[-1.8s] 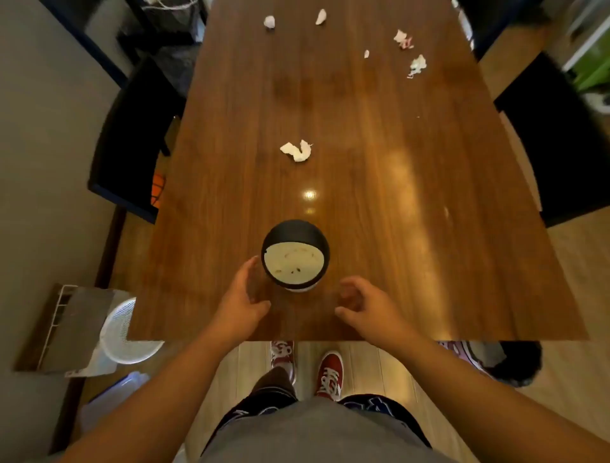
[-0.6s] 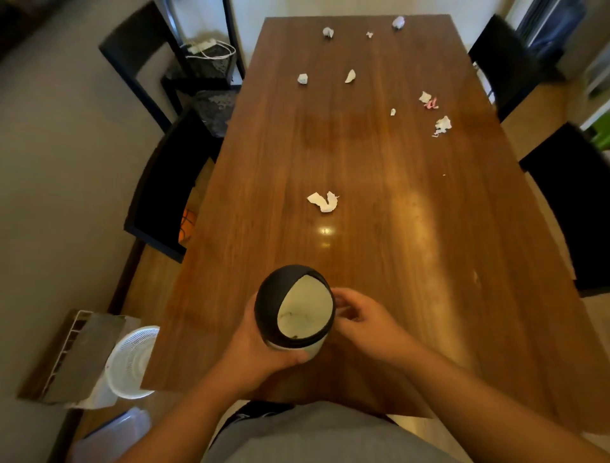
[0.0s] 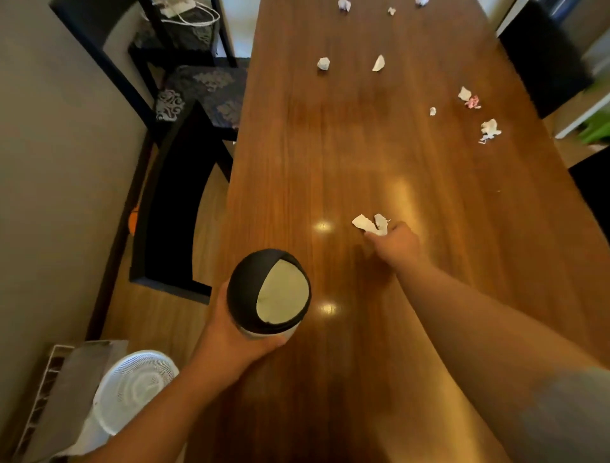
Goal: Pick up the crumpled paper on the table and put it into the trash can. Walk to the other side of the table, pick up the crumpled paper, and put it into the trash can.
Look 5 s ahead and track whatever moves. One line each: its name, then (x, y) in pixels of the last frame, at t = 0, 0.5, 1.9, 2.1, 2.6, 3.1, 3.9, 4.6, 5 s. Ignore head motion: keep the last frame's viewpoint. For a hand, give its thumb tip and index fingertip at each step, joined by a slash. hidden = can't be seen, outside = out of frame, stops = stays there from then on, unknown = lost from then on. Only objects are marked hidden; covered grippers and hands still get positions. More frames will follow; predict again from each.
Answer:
small white trash can with black lid: (270, 294) (237, 287) (370, 390) outside outside outside outside outside outside
curved white paper scrap: (372, 225) (354, 222) hidden hidden hidden hidden hidden hidden hidden
left hand: (288, 341)/(244, 272) (250, 332)/(214, 267) (369, 459)/(363, 362) outside/(442, 455) outside outside outside outside outside
right hand: (366, 230)/(383, 228) (363, 224)/(362, 228) outside outside outside outside outside outside outside

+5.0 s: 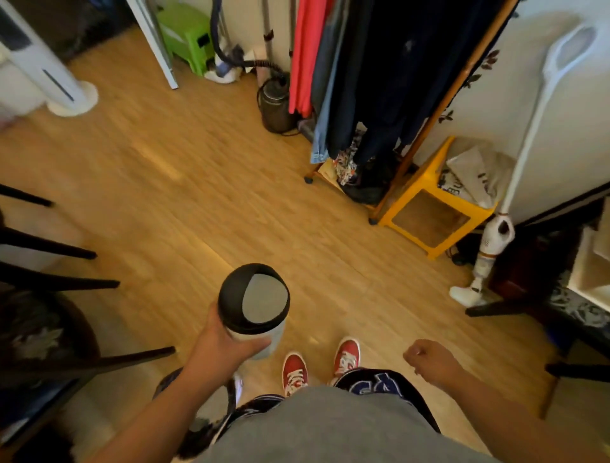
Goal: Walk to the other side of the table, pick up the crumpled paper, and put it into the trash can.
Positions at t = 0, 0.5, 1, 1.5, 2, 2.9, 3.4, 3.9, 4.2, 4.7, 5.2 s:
small white trash can with black lid: (254, 307) (253, 202) (158, 238) (75, 125) (18, 95) outside outside outside outside outside outside
left hand: (268, 342)/(234, 291) (274, 219)/(231, 196) (188, 237)/(141, 244) (110, 134)/(53, 119) (45, 84)/outside outside outside outside outside outside outside
right hand: (405, 358)/(414, 366) (380, 232)/(387, 235) (238, 163)/(241, 162) (238, 120)/(238, 117) (146, 85)/(151, 84) outside outside outside outside outside outside

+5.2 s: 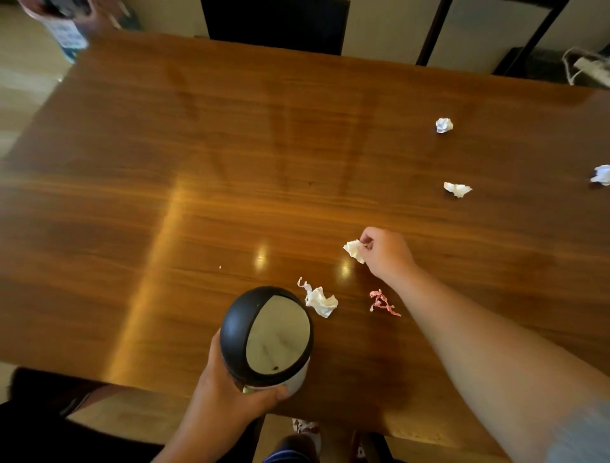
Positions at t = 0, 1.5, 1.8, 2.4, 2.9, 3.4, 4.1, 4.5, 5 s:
small white trash can with black lid: (267, 341) (271, 413) (266, 399) (292, 393) (250, 366) (230, 338) (300, 339) (417, 356) (486, 343)
pink crumpled paper: (383, 303) (377, 298) (377, 314) (546, 320) hidden hidden hidden hidden hidden
crumpled white paper with twisted tail: (321, 301) (321, 301) (321, 301) (321, 301) (321, 301) (311, 297) (429, 281) outside hidden
left hand: (287, 406)/(247, 321) outside/(240, 389) (300, 459)/(238, 373) (324, 449)/(263, 370) (282, 410)/(217, 345) (257, 384)/(206, 322) (320, 395)/(275, 315) (440, 430)/(385, 314) (512, 409)/(454, 307)
right hand: (366, 246)/(361, 245) (375, 309)/(371, 281) (378, 313)/(373, 311) (521, 335)/(568, 318) (315, 319)/(307, 302) (319, 306)/(307, 289) (416, 278)/(429, 271) (606, 364)/outside (559, 385)/(553, 361)

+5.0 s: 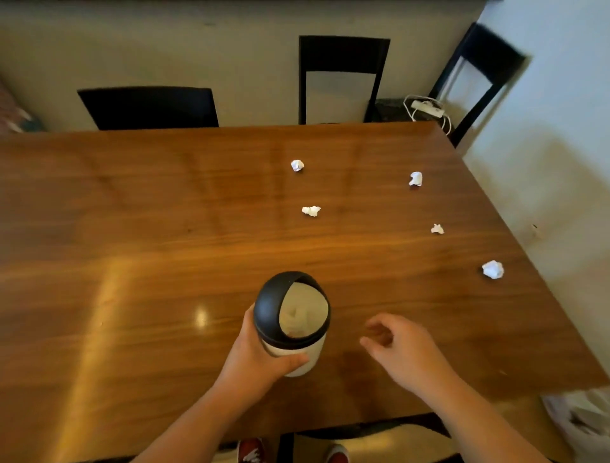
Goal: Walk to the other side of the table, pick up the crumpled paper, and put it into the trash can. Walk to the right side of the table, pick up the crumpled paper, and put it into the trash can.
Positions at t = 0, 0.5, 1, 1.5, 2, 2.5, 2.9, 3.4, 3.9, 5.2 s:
small white trash can with black lid: (293, 318) (268, 230) (254, 225) (273, 295) (426, 428) outside outside outside outside outside
oblong crumpled white paper: (311, 211) (311, 211) (304, 219) (342, 321) outside hidden hidden hidden hidden hidden
left hand: (310, 362)/(272, 297) (279, 259)/(252, 220) (265, 249)/(240, 218) (278, 337)/(263, 280) outside/(406, 370) outside outside outside outside outside
right hand: (358, 336)/(360, 320) (310, 235)/(316, 221) (308, 222)/(303, 221) (342, 324)/(334, 317) unknown

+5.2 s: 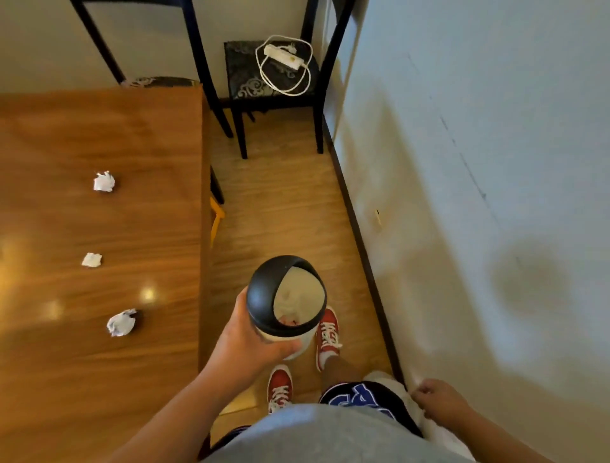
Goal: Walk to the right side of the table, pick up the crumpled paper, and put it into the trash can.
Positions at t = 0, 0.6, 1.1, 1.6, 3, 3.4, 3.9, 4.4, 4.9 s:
small white trash can with black lid: (287, 302) (218, 249) (51, 298) (37, 401) (37, 293) (35, 324) (42, 331) (33, 303) (48, 251)
small cream paper wad: (91, 260) (91, 260) (91, 260) (91, 260) (91, 260) (91, 260) (114, 253) outside hidden
left hand: (302, 348)/(263, 282) (253, 271)/(191, 246) (120, 290)/(8, 314) (97, 346)/(12, 425) (79, 261)/(6, 323) (88, 291)/(4, 355) (98, 301)/(12, 359) (89, 286)/outside (97, 241)/(12, 276)
right hand: (413, 398)/(423, 409) (323, 221)/(327, 222) (165, 250)/(160, 249) (127, 322)/(88, 342) outside (86, 255)/(67, 258) (113, 256)/(114, 258) outside (87, 179)/(74, 171)

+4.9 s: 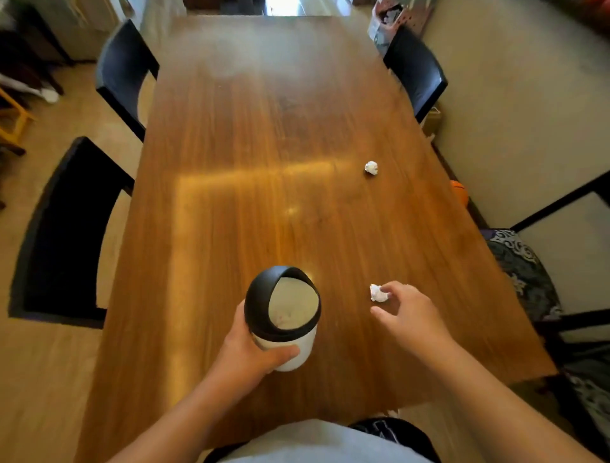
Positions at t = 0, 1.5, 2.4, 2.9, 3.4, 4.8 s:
small white trash can with black lid: (283, 312) (437, 275) (374, 211) (371, 216) (379, 269) (373, 277)
jagged white paper wad: (379, 293) outside hidden hidden hidden hidden
white crumpled paper ball: (371, 168) (371, 168) (371, 168) (370, 186) (424, 276) hidden
left hand: (297, 352)/(259, 293) (460, 308)/(415, 263) (398, 233)/(351, 202) (393, 239)/(351, 206) (407, 298)/(356, 259) (397, 311)/(351, 264)
right hand: (370, 305)/(377, 287) outside (387, 190)/(390, 174) (373, 188)/(366, 180) (419, 279)/(416, 275) (430, 326)/(433, 292)

